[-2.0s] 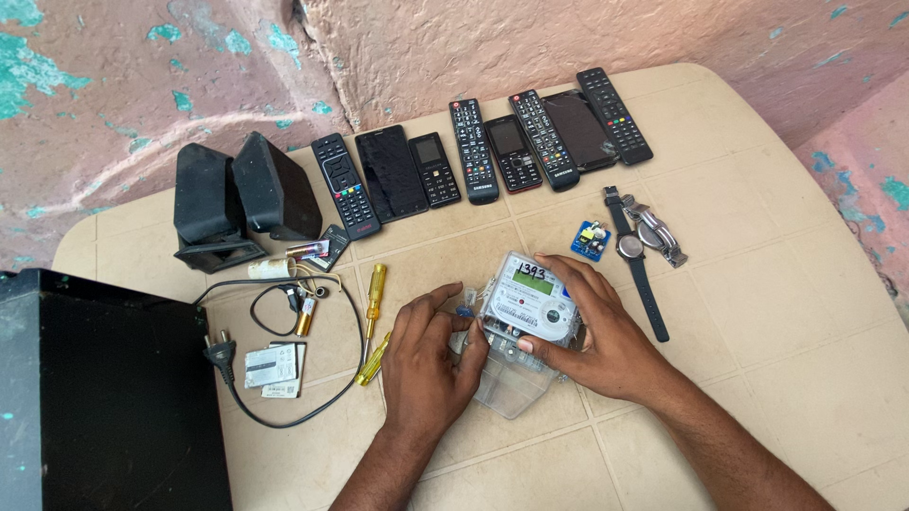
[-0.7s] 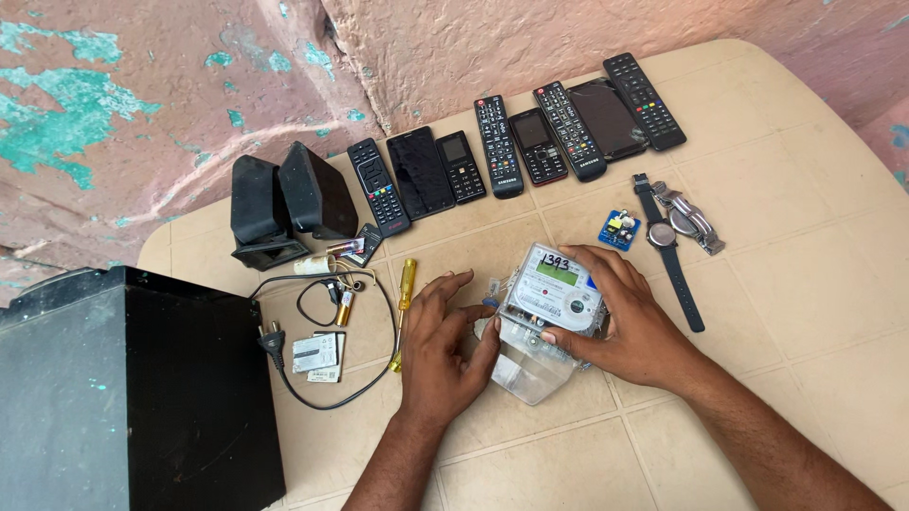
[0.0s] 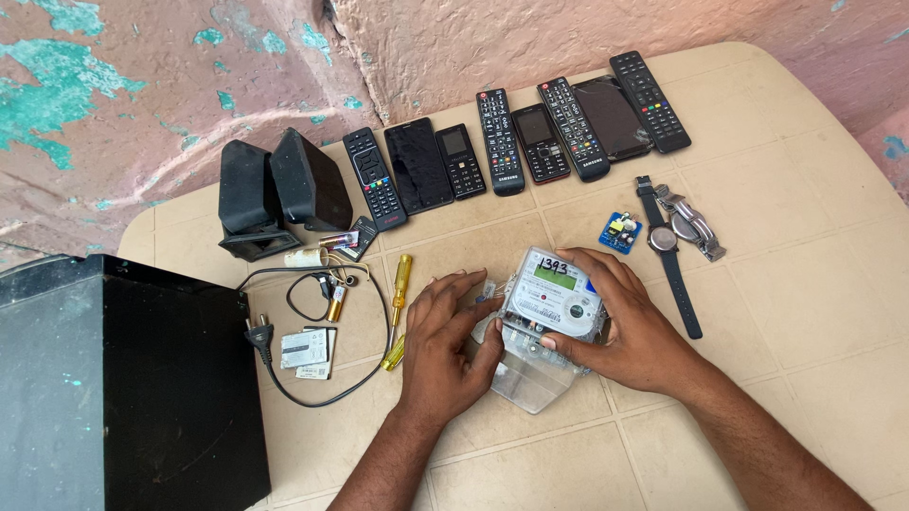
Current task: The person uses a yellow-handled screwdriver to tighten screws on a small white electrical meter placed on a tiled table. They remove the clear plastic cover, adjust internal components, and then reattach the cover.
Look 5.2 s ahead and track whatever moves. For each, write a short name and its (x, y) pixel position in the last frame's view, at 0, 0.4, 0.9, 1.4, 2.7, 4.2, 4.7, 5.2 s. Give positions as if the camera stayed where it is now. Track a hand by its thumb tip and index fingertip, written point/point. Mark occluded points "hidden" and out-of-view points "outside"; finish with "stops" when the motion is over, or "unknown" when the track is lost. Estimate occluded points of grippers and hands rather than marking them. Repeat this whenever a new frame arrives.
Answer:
white electrical meter: (551, 301) (552, 299) (552, 298) (552, 300) (577, 282) stops
clear plastic cover: (530, 376) (532, 376) (528, 372) (523, 370) (537, 349) (525, 341) (520, 340) (515, 338)
left hand: (497, 324)/(499, 305) (501, 322)/(493, 319) (497, 312)/(489, 318) (492, 312)/(487, 307) (558, 386)/(503, 302) (559, 383)/(496, 290) (562, 385)/(491, 286) (551, 384)/(495, 286)
right hand: (549, 345)/(564, 247) (549, 345)/(565, 248) (547, 342)/(568, 252) (543, 342)/(567, 249) (566, 323)/(596, 238) (566, 322)/(609, 246) stops

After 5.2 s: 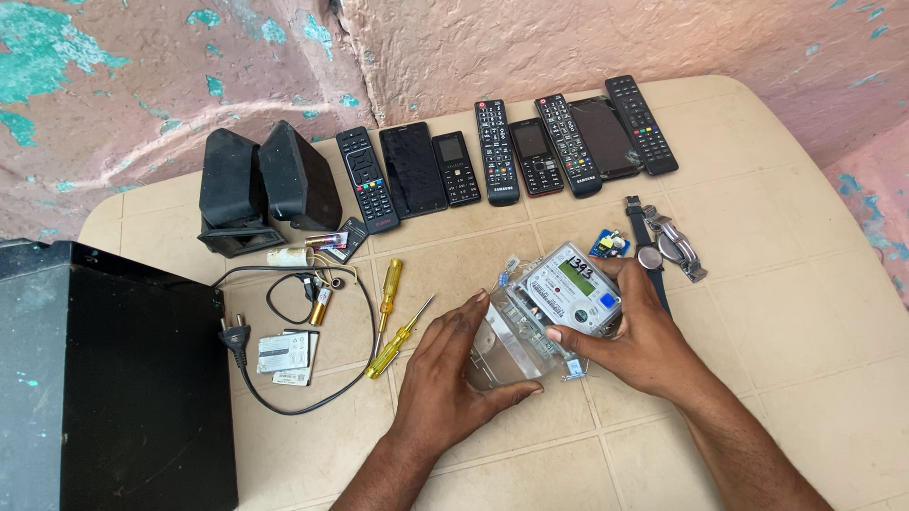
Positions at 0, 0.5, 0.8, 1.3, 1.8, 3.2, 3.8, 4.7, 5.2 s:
white electrical meter: (567, 297) (564, 294) (561, 304) (557, 308) (563, 316) (566, 293) (569, 292) stops
clear plastic cover: (504, 346) (502, 343) (491, 336) (436, 293) (453, 283) (465, 288) stops
yellow-handled screwdriver: (401, 338) (401, 338) (401, 338) hidden hidden (546, 326) (598, 338) (620, 342) (630, 339)
left hand: (538, 394)/(486, 294) (526, 392)/(481, 286) (521, 383)/(478, 277) (474, 320)/(400, 255) (469, 325)/(413, 251) (528, 326)/(504, 276) (568, 351)/(572, 317) (580, 350)/(598, 322) (592, 352)/(610, 319)
right hand: (553, 332)/(599, 265) (552, 332)/(598, 264) (555, 346)/(585, 260) (564, 367)/(584, 261) (584, 370)/(578, 269) (585, 339)/(604, 244) stops

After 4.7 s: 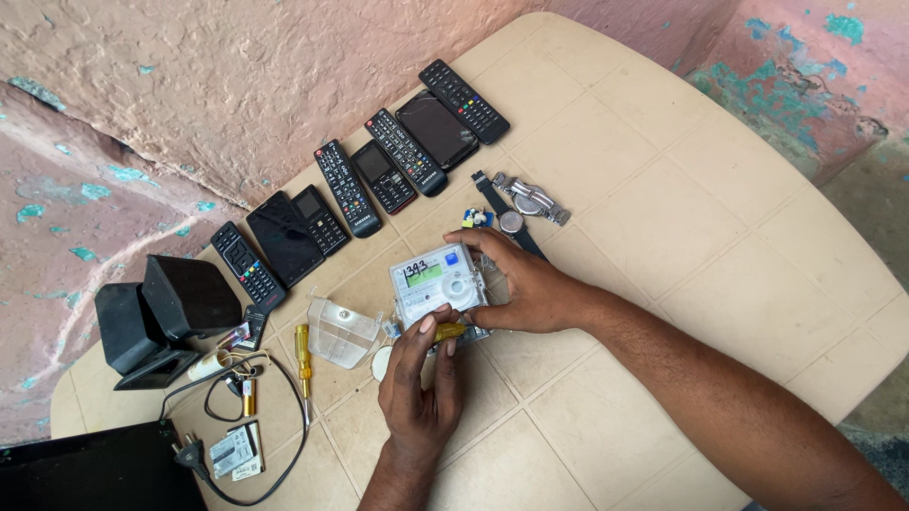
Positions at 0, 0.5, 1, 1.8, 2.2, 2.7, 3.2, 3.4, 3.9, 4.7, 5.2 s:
yellow-handled screwdriver: (450, 331) (457, 325) (462, 329) (470, 329) (459, 320) (464, 342) (444, 338) (446, 337) (448, 341) (445, 342) (442, 351)
left hand: (450, 344)/(430, 320) (459, 341)/(440, 313) (459, 346)/(444, 320) (468, 342)/(447, 322) (465, 325)/(446, 297) (468, 350)/(442, 345) (435, 347)/(429, 330) (435, 340)/(430, 325) (451, 344)/(425, 341) (451, 345)/(422, 343) (453, 351)/(419, 354)

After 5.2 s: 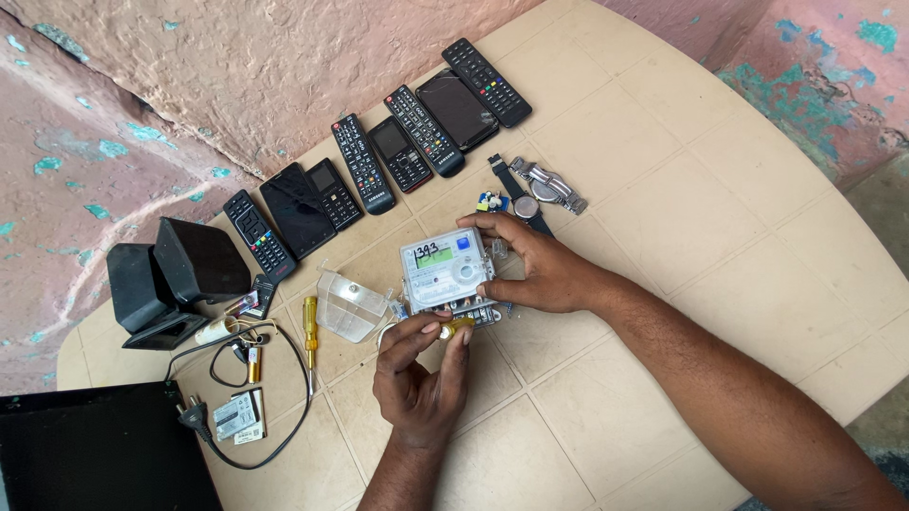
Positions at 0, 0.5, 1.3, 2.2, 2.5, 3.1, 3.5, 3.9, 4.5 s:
yellow-handled screwdriver: (457, 326) (464, 327) (470, 320) (476, 318) (478, 320) (467, 328) (468, 331) (477, 322) (463, 314)
left hand: (466, 328)/(433, 329) (473, 333)/(436, 332) (464, 329)/(456, 311) (471, 327)/(466, 303) (475, 327)/(471, 304) (482, 329)/(446, 327) (480, 336)/(450, 327) (479, 334)/(465, 326) (456, 325)/(443, 313)

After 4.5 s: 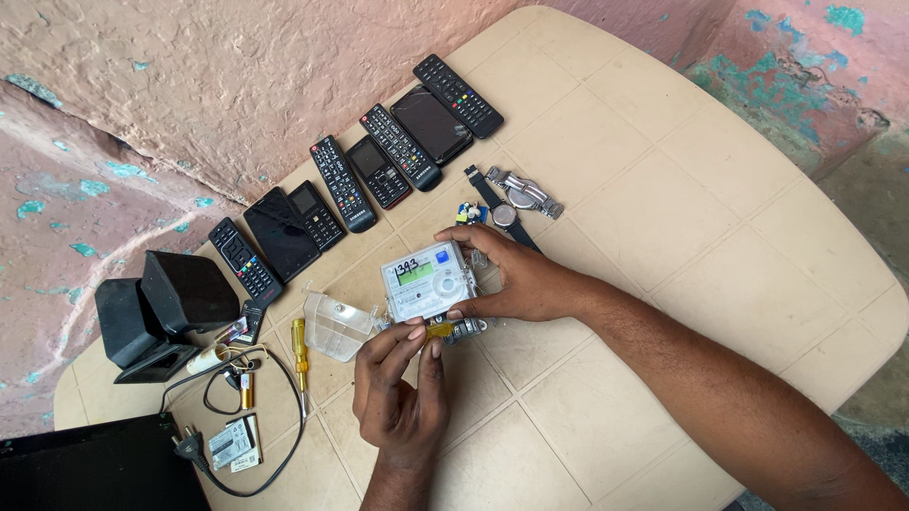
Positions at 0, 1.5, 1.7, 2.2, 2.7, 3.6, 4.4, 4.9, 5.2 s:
yellow-handled screwdriver: (440, 331) (449, 332) (444, 329) (449, 330) (449, 333) (423, 338) (430, 334) stops
left hand: (435, 342)/(419, 332) (451, 346)/(434, 335) (436, 341)/(423, 328) (450, 346)/(439, 340) (452, 341)/(437, 329) (413, 342)/(410, 332) (426, 343)/(419, 331) (427, 344)/(420, 332) (443, 348)/(422, 335)

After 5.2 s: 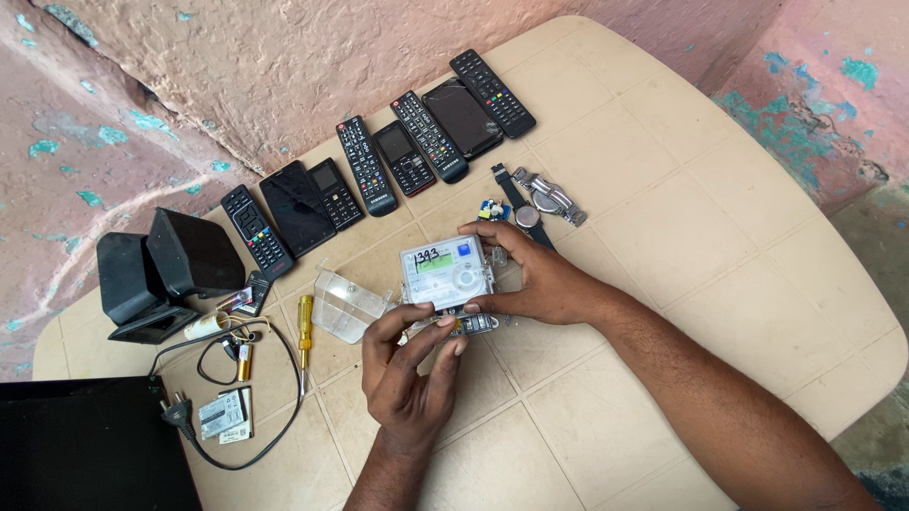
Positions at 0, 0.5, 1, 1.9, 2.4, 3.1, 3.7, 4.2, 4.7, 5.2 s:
yellow-handled screwdriver: (454, 328) (448, 324) (441, 327) (444, 321) (440, 322) (421, 316) (425, 322) (433, 323) (427, 331) (429, 332)
left hand: (462, 337)/(445, 321) (447, 329)/(430, 321) (441, 327)/(414, 320) (449, 325)/(423, 318) (458, 327)/(435, 323) (417, 317)/(407, 309) (418, 319)/(418, 307) (439, 327)/(426, 314) (427, 325)/(414, 316) (424, 327)/(407, 320)

